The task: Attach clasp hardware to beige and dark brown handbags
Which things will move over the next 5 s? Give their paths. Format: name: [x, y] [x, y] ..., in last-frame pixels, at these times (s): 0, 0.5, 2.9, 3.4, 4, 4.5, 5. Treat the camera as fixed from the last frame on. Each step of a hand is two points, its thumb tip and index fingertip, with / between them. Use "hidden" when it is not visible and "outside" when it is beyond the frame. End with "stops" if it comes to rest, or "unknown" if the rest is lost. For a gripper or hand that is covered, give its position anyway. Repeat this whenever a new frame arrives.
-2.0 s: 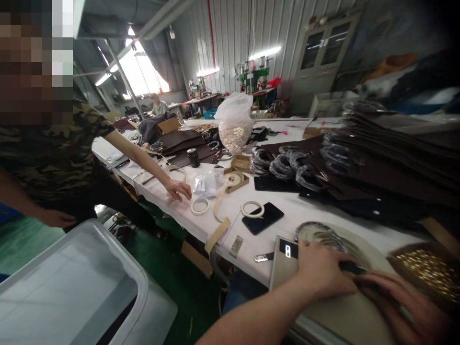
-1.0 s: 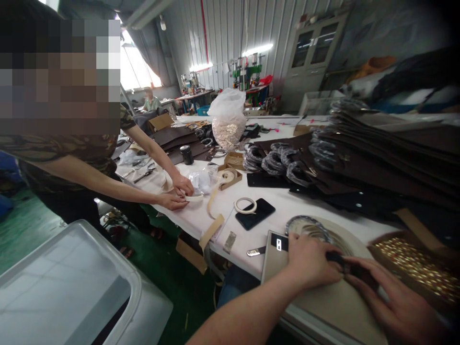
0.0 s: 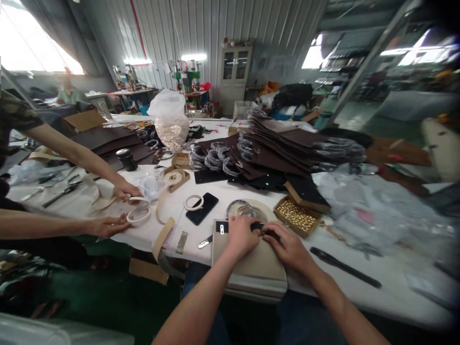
beige handbag with dark top band: [249, 259] [250, 258] hidden [270, 250] [251, 255] stops

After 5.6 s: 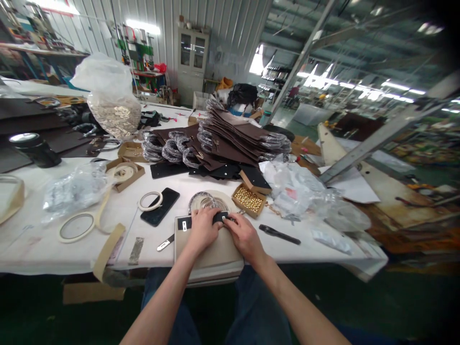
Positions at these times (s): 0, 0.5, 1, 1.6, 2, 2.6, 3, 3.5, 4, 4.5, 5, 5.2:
flat black metal tool: [280, 235] [280, 235] [280, 235] [269, 227] [278, 213] [237, 211] [237, 208] [240, 216] [240, 216] [241, 216] [240, 198] [241, 200]

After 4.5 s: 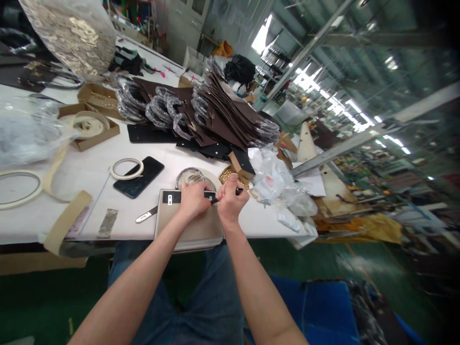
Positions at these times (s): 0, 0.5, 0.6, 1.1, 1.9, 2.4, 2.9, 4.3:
beige handbag with dark top band: [190, 219] [191, 219] [190, 219] [193, 228] [195, 233] stops
flat black metal tool: [227, 196] [235, 178] [239, 179] [256, 200] [265, 206] [258, 202] [243, 204] [246, 221]
left hand: [206, 198]/[209, 192] [206, 197]/[212, 190] [208, 196]/[213, 186] [215, 202]/[220, 196] [216, 213]/[222, 203] [216, 215]/[222, 206] stops
right hand: [233, 175]/[225, 193] [238, 145]/[239, 167] [242, 145]/[242, 169] [253, 167]/[251, 188] [266, 180]/[254, 196] [253, 165]/[250, 182] [231, 168]/[231, 184] [248, 195]/[238, 212]

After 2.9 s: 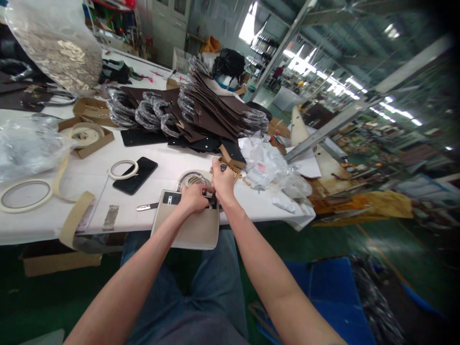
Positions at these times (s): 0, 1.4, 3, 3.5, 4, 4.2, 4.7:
beige handbag with dark top band: [186, 220] [189, 221] [191, 221] [190, 224] [192, 223] [198, 216] [208, 210]
flat black metal tool: [218, 184] [226, 198] [252, 193] [248, 197] stops
left hand: [206, 203]/[212, 195] [209, 204]/[214, 197] [208, 203]/[214, 195] [211, 200]/[215, 194] [173, 201]/[169, 200] [179, 200]/[176, 201] [182, 181]/[180, 187]
right hand: [214, 158]/[216, 172] [227, 178]/[222, 195] [246, 165]/[248, 179] [232, 198]/[234, 194] [221, 206]/[228, 204] [226, 203]/[233, 200] [227, 179]/[229, 170]

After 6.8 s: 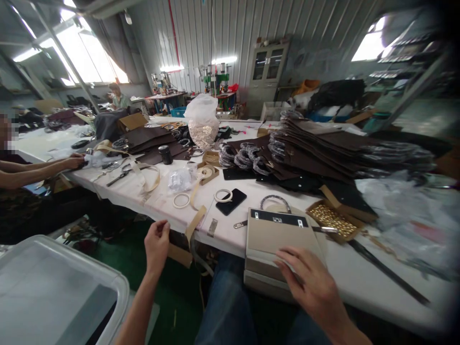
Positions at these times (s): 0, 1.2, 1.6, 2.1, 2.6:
long beige strip of protective film: [191, 228] [191, 228] [186, 237] [162, 234] [152, 229]
left hand: [171, 223]/[169, 222] [171, 260]/[168, 259] [183, 251]/[176, 238] [156, 241]/[159, 238] [141, 227]/[151, 230]
right hand: [283, 262]/[277, 254] [240, 309]/[235, 309] [224, 319]/[220, 320] [208, 315]/[207, 322] [173, 289]/[173, 264]

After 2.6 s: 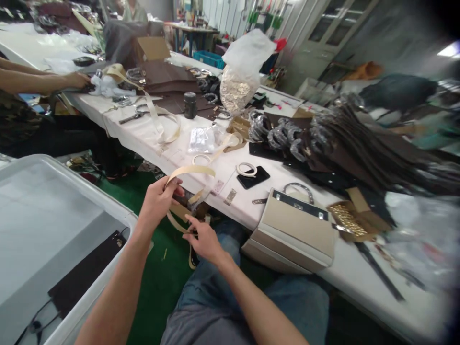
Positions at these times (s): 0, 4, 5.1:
long beige strip of protective film: [175, 182] [322, 236] [251, 213]
left hand: [176, 178]/[180, 184] [359, 244]/[325, 245] [309, 198]/[296, 202]
right hand: [187, 240]/[189, 219] [384, 270]/[363, 269] [323, 208]/[319, 210]

